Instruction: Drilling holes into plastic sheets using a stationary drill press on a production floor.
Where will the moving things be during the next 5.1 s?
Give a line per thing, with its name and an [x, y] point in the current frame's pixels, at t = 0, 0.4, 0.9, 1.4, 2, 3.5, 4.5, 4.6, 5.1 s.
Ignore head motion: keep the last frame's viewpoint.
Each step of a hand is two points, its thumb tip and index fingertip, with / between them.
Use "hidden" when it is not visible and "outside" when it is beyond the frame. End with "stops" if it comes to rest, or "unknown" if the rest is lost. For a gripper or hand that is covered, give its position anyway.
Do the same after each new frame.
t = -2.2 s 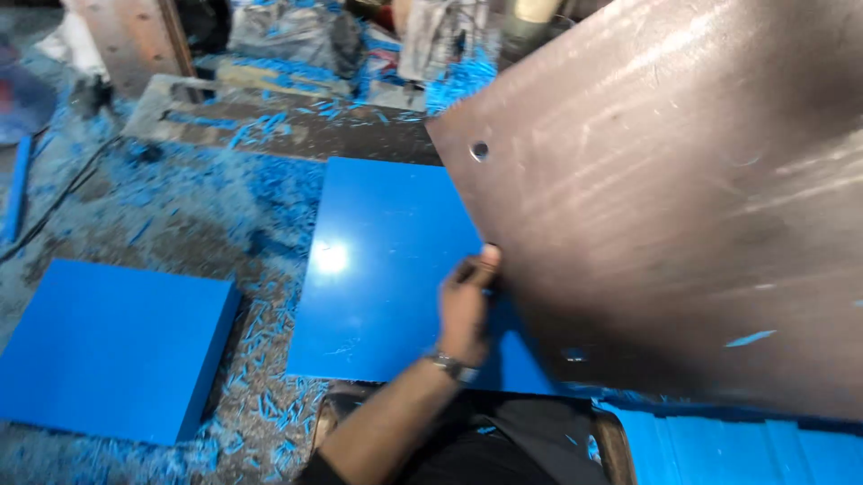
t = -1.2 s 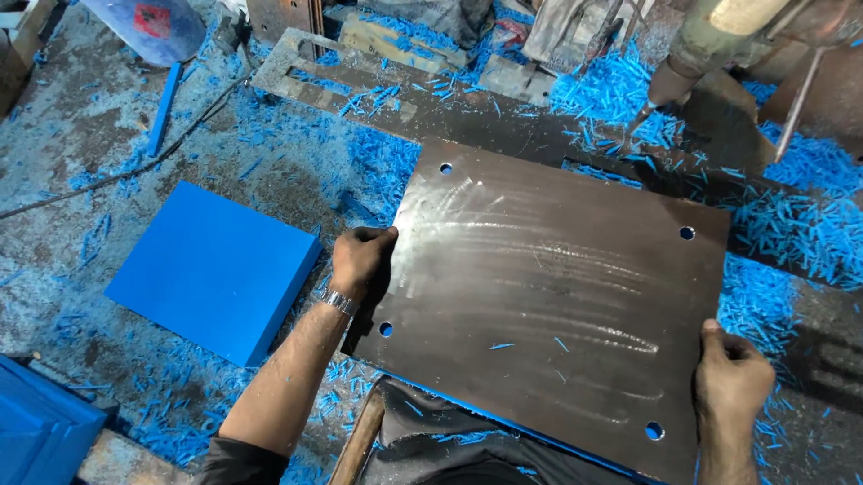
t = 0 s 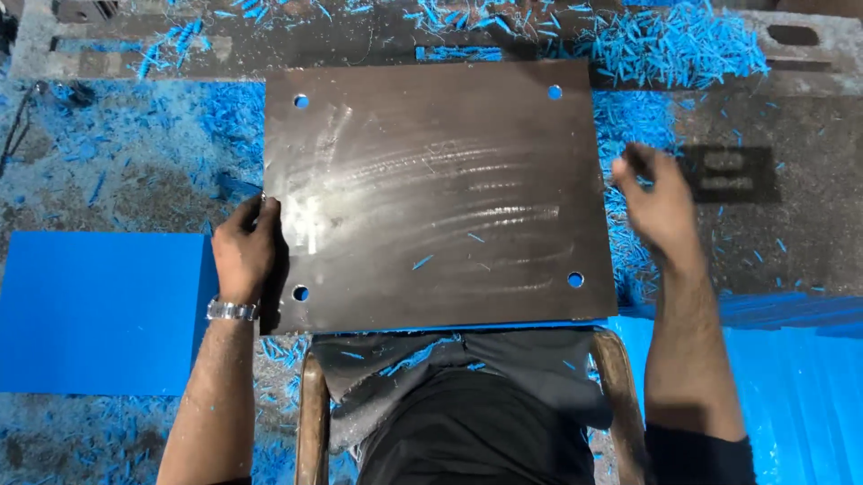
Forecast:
brown metal template plate with four holes: [434, 197] [431, 206] [437, 211] [416, 225] [390, 178] [396, 162] [395, 160] [392, 152] [395, 152]
left hand: [271, 201]/[262, 200] [267, 221]/[261, 208] [263, 199]/[264, 206] [243, 233]/[244, 244] [223, 208]/[230, 225] [423, 81]/[386, 31] [469, 46]/outside [472, 44]/outside [477, 42]/outside
right hand: [612, 161]/[633, 157] [589, 206]/[599, 187] [589, 228]/[599, 203] [587, 267]/[583, 281] [560, 163]/[561, 185] [569, 147]/[572, 171] [570, 149]/[582, 172] [576, 133]/[601, 151] unknown

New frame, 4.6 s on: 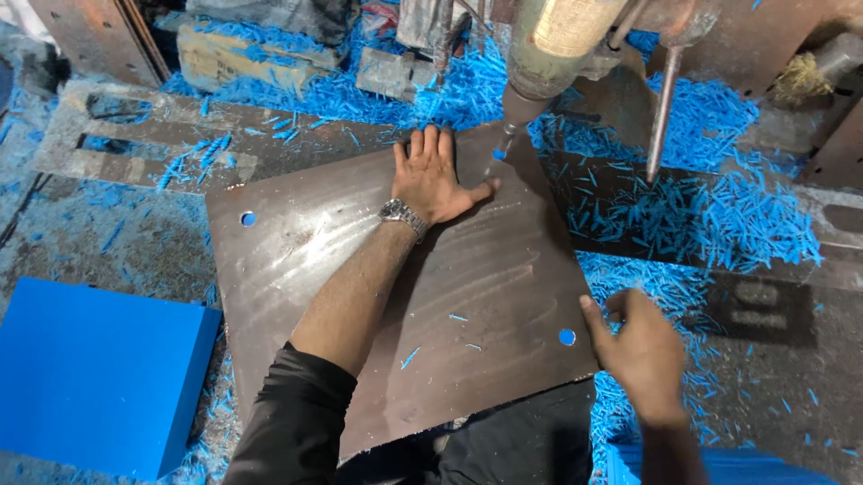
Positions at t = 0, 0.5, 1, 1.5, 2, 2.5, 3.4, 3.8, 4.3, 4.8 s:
drill press feed handle: [663, 110] [663, 110] [745, 85] [734, 129] [716, 131] [710, 138] [695, 135] [691, 137] [682, 138] [680, 139]

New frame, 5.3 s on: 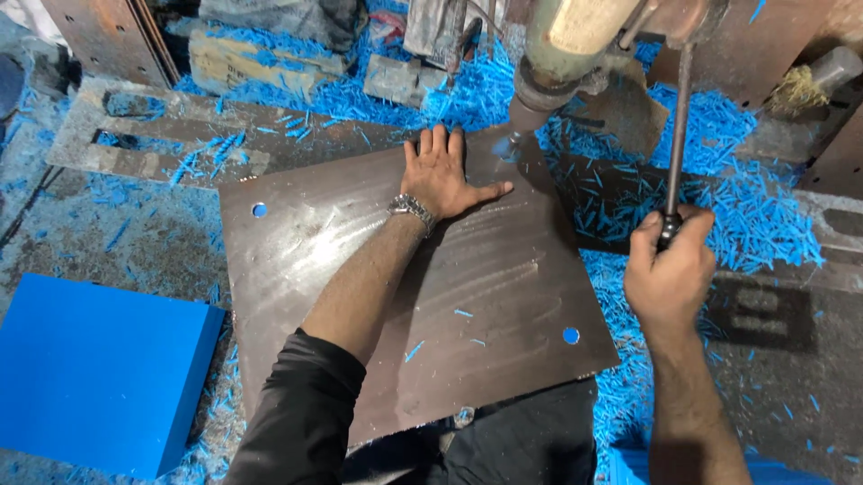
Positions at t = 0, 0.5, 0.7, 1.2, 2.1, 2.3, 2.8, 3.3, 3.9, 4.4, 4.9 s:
drill press feed handle: [680, 135] [671, 132] [670, 135] [662, 132] [655, 131] [651, 127] [653, 124] [646, 118] [646, 109] [645, 99] [643, 97]
right hand: [652, 220]/[673, 216] [641, 221]/[659, 212] [640, 215]/[660, 210] [629, 210]/[651, 207] [616, 200]/[640, 197] [611, 195]/[633, 194] [611, 188]/[641, 186] [606, 171]/[633, 168] [600, 157]/[632, 155] [597, 145]/[635, 138] [597, 136]/[635, 129]

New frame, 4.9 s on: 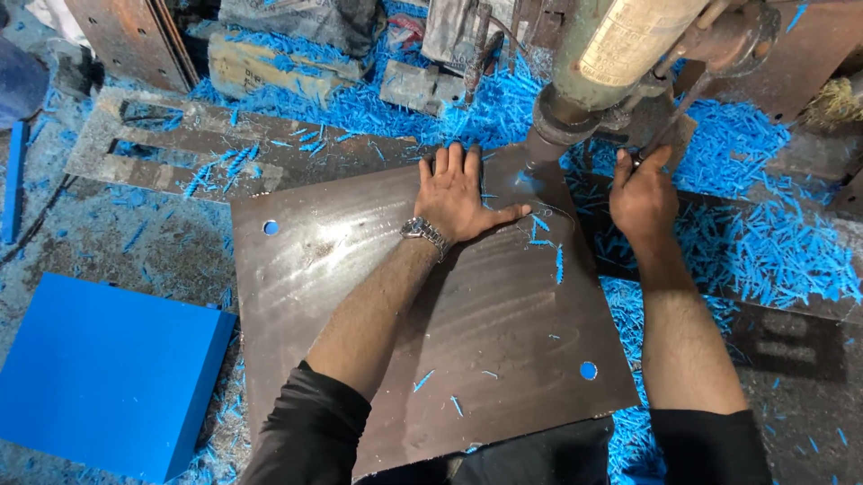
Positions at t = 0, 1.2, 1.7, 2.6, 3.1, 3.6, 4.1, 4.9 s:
brown metal template plate with four holes: [423, 306] [423, 308] [423, 309] [428, 311] [429, 309] [425, 310] [424, 305] [420, 326]
drill press feed handle: [676, 116] [675, 99] [678, 88] [682, 85] [683, 79] [687, 80] [695, 70] [794, 134]
left hand: [524, 212]/[475, 150] [522, 218]/[474, 153] [523, 217]/[474, 154] [525, 217]/[477, 153] [526, 215]/[477, 151] [525, 215]/[475, 154] [525, 215]/[475, 155] [530, 232]/[473, 167]
right hand: [624, 155]/[664, 148] [630, 123]/[676, 113] [623, 120]/[649, 104] [635, 77]/[646, 75] [678, 82]/[656, 56] [679, 66]/[662, 47] [690, 53]/[680, 40] [839, 187]/[843, 210]

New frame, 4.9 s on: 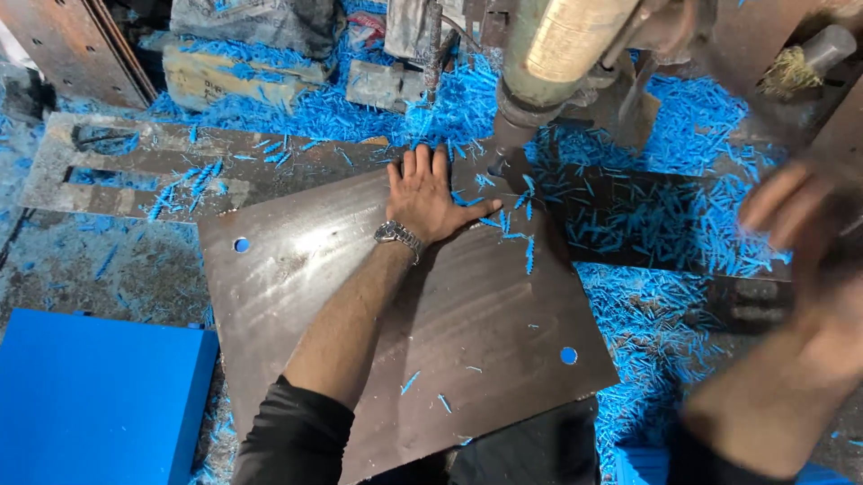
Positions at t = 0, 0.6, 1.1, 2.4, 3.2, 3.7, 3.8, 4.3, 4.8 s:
brown metal template plate with four holes: [402, 309] [407, 348] [426, 363] [404, 341] [362, 370] [422, 350] [427, 347] [440, 329] [442, 346]
drill press feed handle: [735, 88] [662, 138] stops
left hand: [498, 207]/[438, 149] [511, 259]/[463, 191] [497, 265]/[441, 211] [322, 465]/[306, 428] [218, 361]/[209, 344] [279, 335]/[272, 316] [288, 331]/[279, 313] [306, 316]/[291, 302] [398, 268]/[368, 225]
right hand: [780, 134]/[785, 157] [720, 235]/[661, 256] [711, 347]/[674, 364] [550, 222]/[569, 214] outside/[550, 461] outside/[568, 454] outside/[577, 452] [587, 477]/[604, 425] outside/[610, 424]

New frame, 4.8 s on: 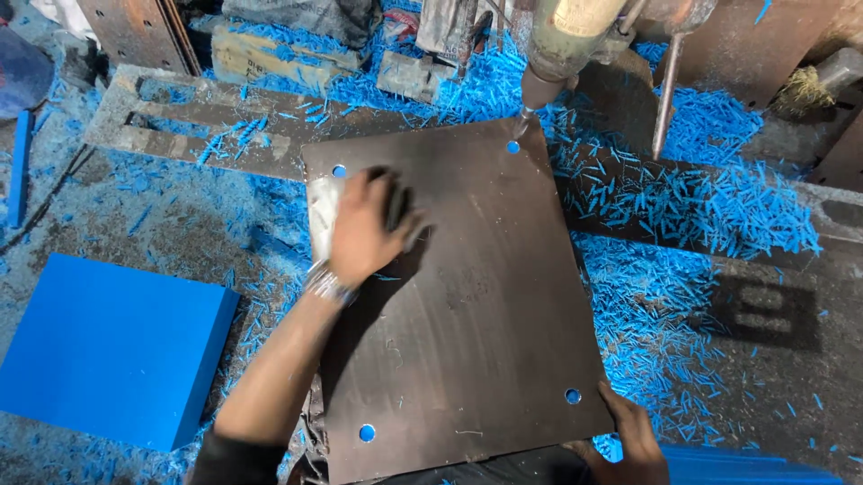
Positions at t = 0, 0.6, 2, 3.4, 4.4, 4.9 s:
left hand: [418, 212]/[395, 170] [493, 163]/[466, 117] [494, 155]/[462, 114] [505, 158]/[466, 112] [509, 157]/[472, 110] [511, 166]/[473, 110]
right hand: [566, 445]/[602, 387] [583, 442]/[602, 395] [580, 439]/[602, 387] [590, 441]/[576, 395] [584, 441]/[579, 395] unknown

